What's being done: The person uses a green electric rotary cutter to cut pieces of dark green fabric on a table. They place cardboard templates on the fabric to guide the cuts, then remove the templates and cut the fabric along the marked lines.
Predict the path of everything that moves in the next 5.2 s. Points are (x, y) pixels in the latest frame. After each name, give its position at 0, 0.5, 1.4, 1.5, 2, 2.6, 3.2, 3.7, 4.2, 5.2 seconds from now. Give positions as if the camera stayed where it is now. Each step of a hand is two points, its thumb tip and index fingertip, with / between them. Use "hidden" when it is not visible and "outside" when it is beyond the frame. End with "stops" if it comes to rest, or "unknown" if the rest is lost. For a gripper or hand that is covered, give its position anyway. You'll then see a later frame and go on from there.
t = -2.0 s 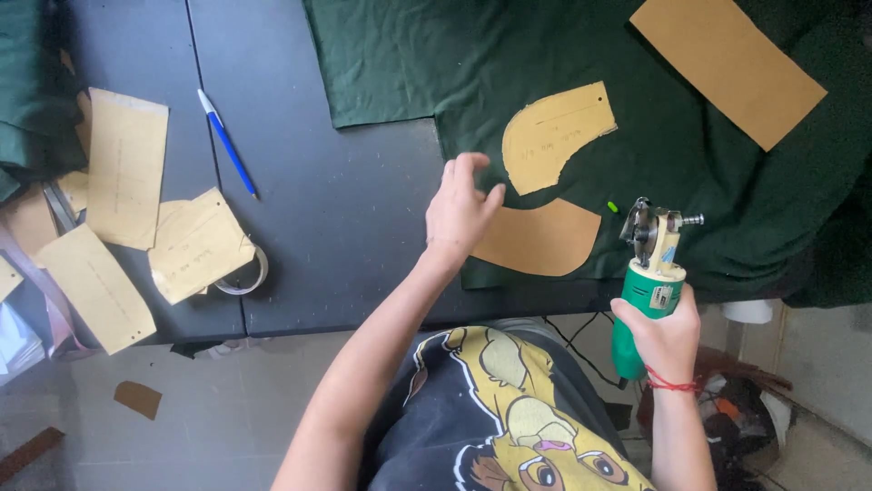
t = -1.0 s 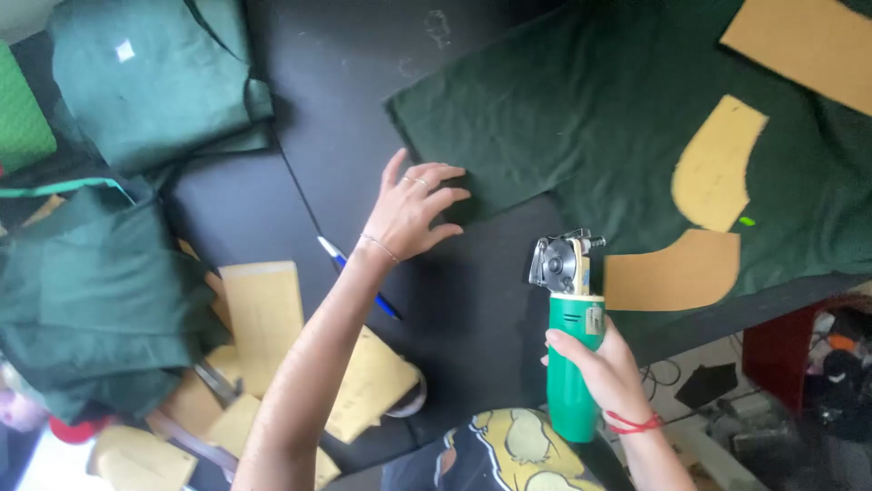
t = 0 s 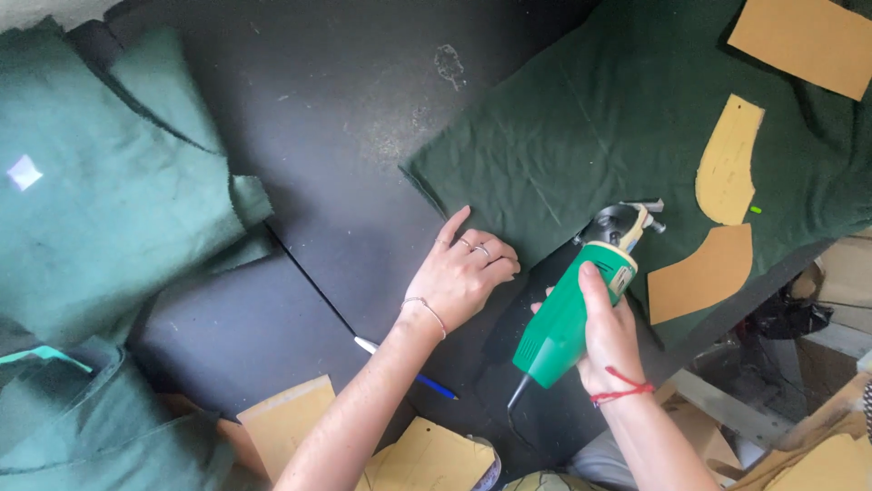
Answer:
green electric rotary cutter: (589, 289) (633, 268) (705, 244) (702, 236) (682, 191) (636, 98) (672, 364) (639, 364) (614, 334) (538, 272)
left hand: (521, 266)/(507, 270) (519, 265)/(506, 270) (514, 291)/(527, 293) (514, 291)/(526, 293) (514, 292)/(524, 295) (512, 292)/(523, 295) (529, 398)/(546, 373) (551, 366)/(557, 346) (552, 365)/(556, 348) (541, 389)/(544, 379)
right hand: (586, 263)/(581, 274) (625, 243)/(619, 257) (691, 259)/(695, 248) (689, 252)/(694, 242) (666, 208)/(667, 194) (618, 117)/(623, 105) (667, 387)/(650, 348) (620, 396)/(630, 351) (593, 363)/(604, 320) (521, 313)/(528, 266)

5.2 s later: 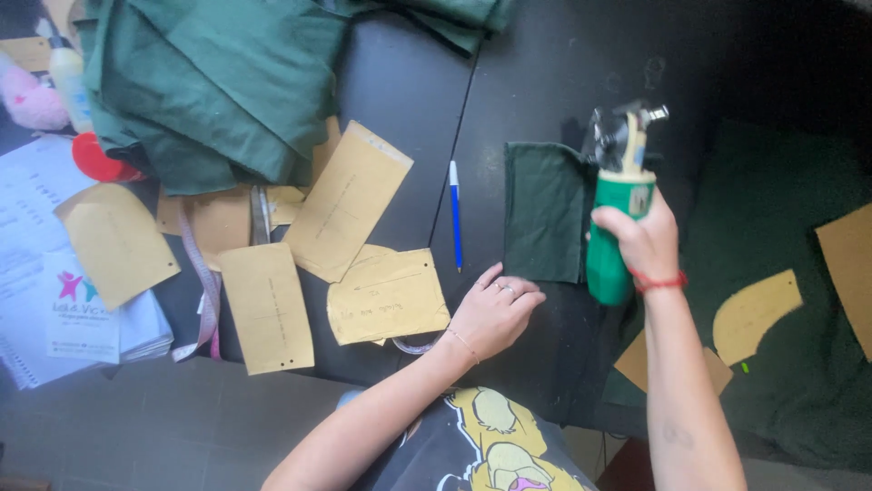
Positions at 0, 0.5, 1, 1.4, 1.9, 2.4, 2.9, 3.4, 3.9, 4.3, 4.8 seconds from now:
green electric rotary cutter: (621, 199) (549, 365) (541, 344) (541, 326) (543, 284) (545, 229) (549, 264) (598, 354) (620, 378) (628, 406) (648, 430)
dark green fabric strip: (545, 213) (545, 213) (545, 213) (545, 213) (545, 213) (545, 213) (545, 213) (545, 213) (545, 213) (545, 213) (565, 222)
thin dark green fabric scrap: hidden hidden hidden hidden hidden (508, 220) (435, 334) (222, 401) hidden hidden hidden
left hand: (525, 306)/(540, 293) (492, 275)/(487, 281) (506, 272)/(500, 272) (503, 273)/(498, 275) (498, 277)/(493, 278) (497, 281)/(491, 280) (407, 382)/(402, 389) (152, 426)/(155, 430) (138, 425)/(128, 422) (523, 299)/(529, 279) (560, 289)/(558, 287)
right hand: (586, 214)/(612, 199) (526, 372)/(548, 357) (513, 347)/(540, 338) (511, 326)/(542, 317) (512, 287)/(543, 279) (513, 233)/(543, 227) (516, 279)/(532, 259) (586, 366)/(576, 342) (597, 395)/(609, 367) (596, 415)/(621, 396) (627, 434)/(641, 413)

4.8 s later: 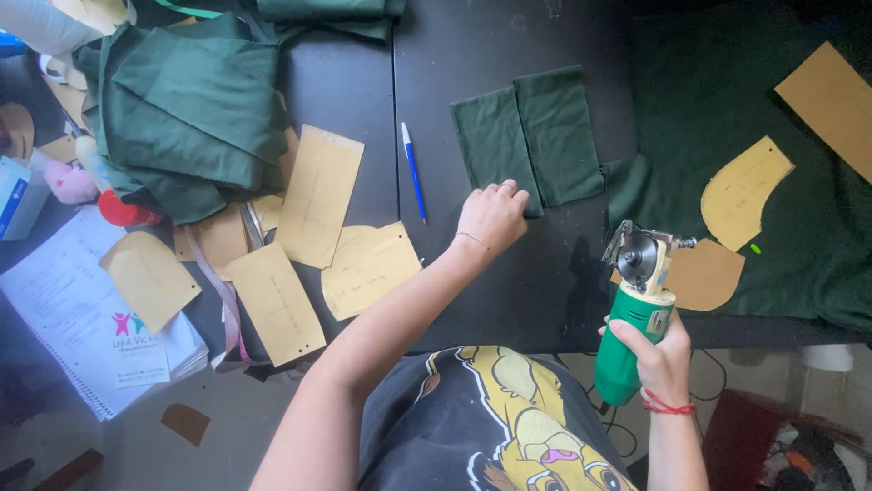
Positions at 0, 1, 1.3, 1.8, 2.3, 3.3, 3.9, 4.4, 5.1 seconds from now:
green electric rotary cutter: (638, 314) (528, 377) (515, 356) (505, 333) (495, 289) (628, 309) (621, 287) (656, 304) (669, 303)
dark green fabric strip: (496, 147) (458, 268) (425, 269) (423, 265) (414, 268) stops
dark green fabric strip: (559, 136) (559, 136) (559, 136) (559, 136) (559, 136) (559, 136) (559, 136) (559, 123) (583, 144)
left hand: (522, 214)/(519, 213) (380, 293)/(387, 284) (451, 307)/(464, 289) (450, 307)/(459, 291) (449, 308)/(457, 292) (477, 266)/(472, 232) (399, 275)/(384, 249) (577, 204)/(572, 193) (600, 64)/(592, 68)
right hand: (616, 321)/(630, 302) (509, 389)/(528, 373) (489, 366)/(519, 351) (478, 341)/(509, 327) (468, 297)/(498, 284) (609, 321)/(621, 300) (602, 299)/(612, 280) (622, 316)/(643, 301) (634, 311)/(653, 295)

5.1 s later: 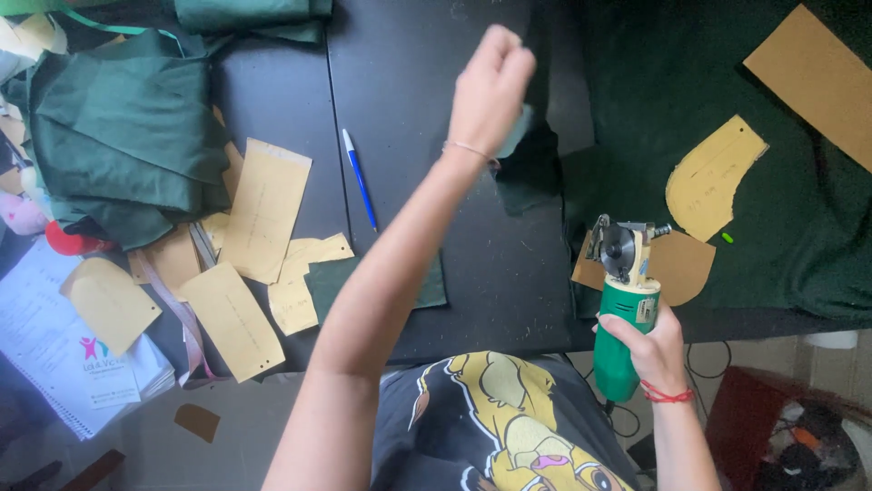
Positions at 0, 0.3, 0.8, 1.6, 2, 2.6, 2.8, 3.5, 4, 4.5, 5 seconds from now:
green electric rotary cutter: (627, 307) (575, 292) (469, 261) (597, 297) (558, 240) (536, 207) (528, 203) (490, 157) (540, 164) (583, 248) (574, 218)
dark green fabric strip: (529, 143) (448, 103) (381, 119) (468, 70) (439, 126) (438, 129) (436, 130) (415, 149) (417, 142) (473, 133) (464, 124)
left hand: (526, 62)/(521, 65) (316, 79)/(308, 93) (277, 85)/(276, 104) (400, 135)/(403, 131) (409, 208)/(419, 198) (446, 205)/(447, 175) (446, 207)/(446, 175) (445, 206)/(445, 177) (429, 159)/(430, 156) (454, 161)/(461, 141) (426, 143)/(440, 129)
right hand: (589, 317)/(613, 298) (556, 302)/(567, 289) (437, 267)/(455, 250) (573, 302)/(582, 291) (529, 256)/(553, 235) (504, 223)/(528, 192) (496, 219)/(520, 188) (458, 175)/(483, 147) (505, 190)/(521, 157) (550, 258)/(577, 238) (545, 231)/(588, 205)

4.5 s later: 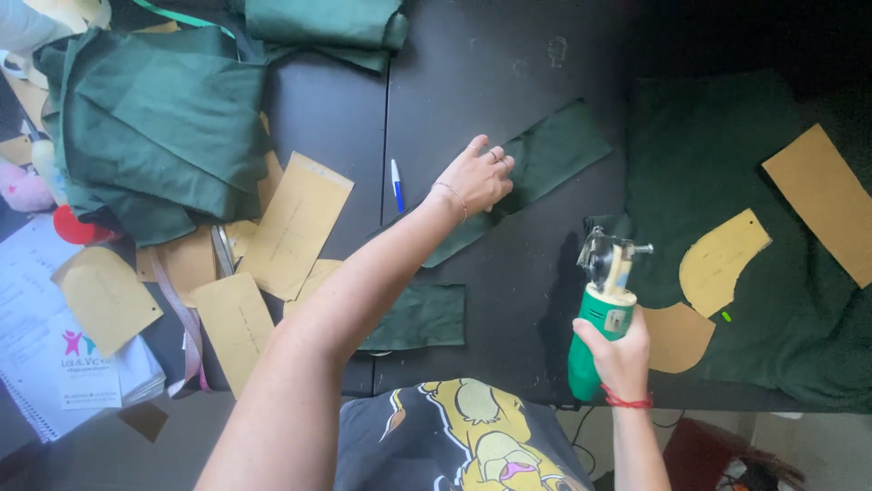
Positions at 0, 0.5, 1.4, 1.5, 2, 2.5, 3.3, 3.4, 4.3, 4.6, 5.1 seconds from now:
green electric rotary cutter: (605, 314) (601, 283) (599, 288) (599, 288) (599, 288) (600, 278) (444, 253) (435, 260) stops
rectangular brown cardboard template: (824, 198) (824, 198) (824, 198) (824, 198) (824, 198) (824, 198) (824, 198) (824, 198) (828, 193) (862, 185) (669, 291)
curved brown cardboard template: (674, 338) (674, 338) (674, 338) (674, 338) (674, 338) (674, 338) (674, 338) (674, 338) (674, 338) (674, 338) (627, 329)
dark green fabric strip: (420, 316) (420, 316) (405, 312) (403, 310) outside (388, 12) (388, 12) (388, 12) (388, 12) hidden hidden
dark green fabric strip: (511, 184) (561, 216) hidden hidden hidden hidden hidden hidden hidden hidden hidden
left hand: (490, 208)/(499, 190) (525, 224)/(545, 216) (354, 328)/(327, 302) (349, 327)/(331, 324) (278, 275)/(261, 245) (353, 287)/(343, 247) (452, 330)/(458, 290) (469, 320)/(479, 286) (633, 385)/(634, 358) (621, 360)/(620, 335) (620, 334)/(608, 304)
right hand: (578, 322)/(604, 305) (574, 294)/(621, 278) (433, 325)/(445, 304) (412, 327)/(425, 309) (324, 10)/outside (581, 299)/(633, 278) (442, 296)/(473, 262) (489, 291)/(499, 273) (868, 283)/outside (858, 283)/outside (701, 349)/(724, 309)

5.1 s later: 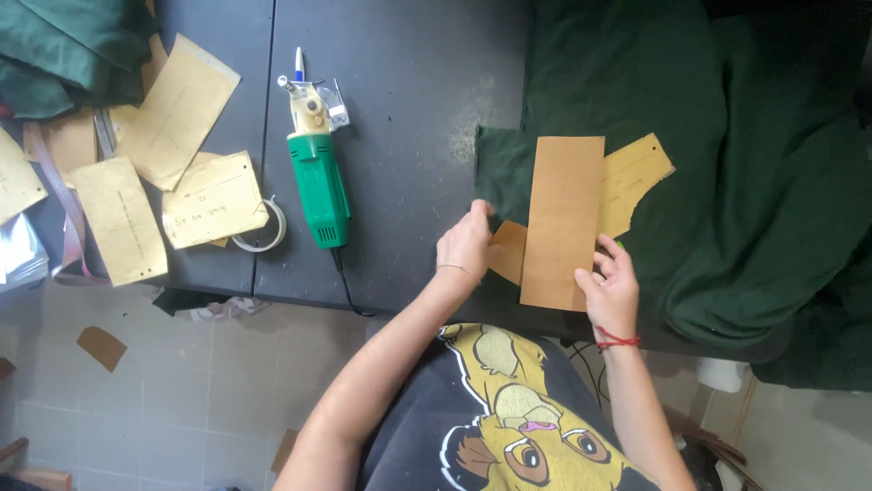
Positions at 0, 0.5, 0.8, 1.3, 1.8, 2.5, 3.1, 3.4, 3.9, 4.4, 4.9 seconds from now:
rectangular brown cardboard template: (563, 222) (516, 206) (454, 96) (403, 120) stops
curved brown cardboard template: (510, 252) (397, 245) (425, 288) (558, 261) (547, 269) (541, 265) (539, 264) (543, 261) (539, 260) (547, 257) (567, 250)
curved yellow cardboard template: (631, 180) (631, 180) (631, 180) (631, 180) (631, 180) (631, 180) (631, 180) (619, 186) (614, 185) (620, 145) (632, 134)
small bright green chalk: (622, 249) (622, 249) (622, 249) (622, 249) (622, 249) (603, 254) hidden hidden hidden hidden hidden
left hand: (500, 256)/(488, 222) (341, 257)/(337, 254) (363, 288)/(357, 279) (498, 264)/(493, 261) (489, 266)/(476, 267) (483, 262)/(470, 267) (470, 254)/(468, 257) (548, 268)/(556, 266) (551, 281)/(573, 267) (533, 284)/(560, 276) (515, 301)/(528, 283)
right hand: (578, 275)/(605, 235) (546, 248)/(562, 210) (485, 154)/(507, 109) (678, 237)/(610, 236) (636, 250)/(648, 239) (604, 256)/(608, 247) (602, 256)/(606, 246) (622, 234)/(633, 227) (616, 226)/(621, 221) (607, 194)/(622, 188) (488, 231)/(483, 225)

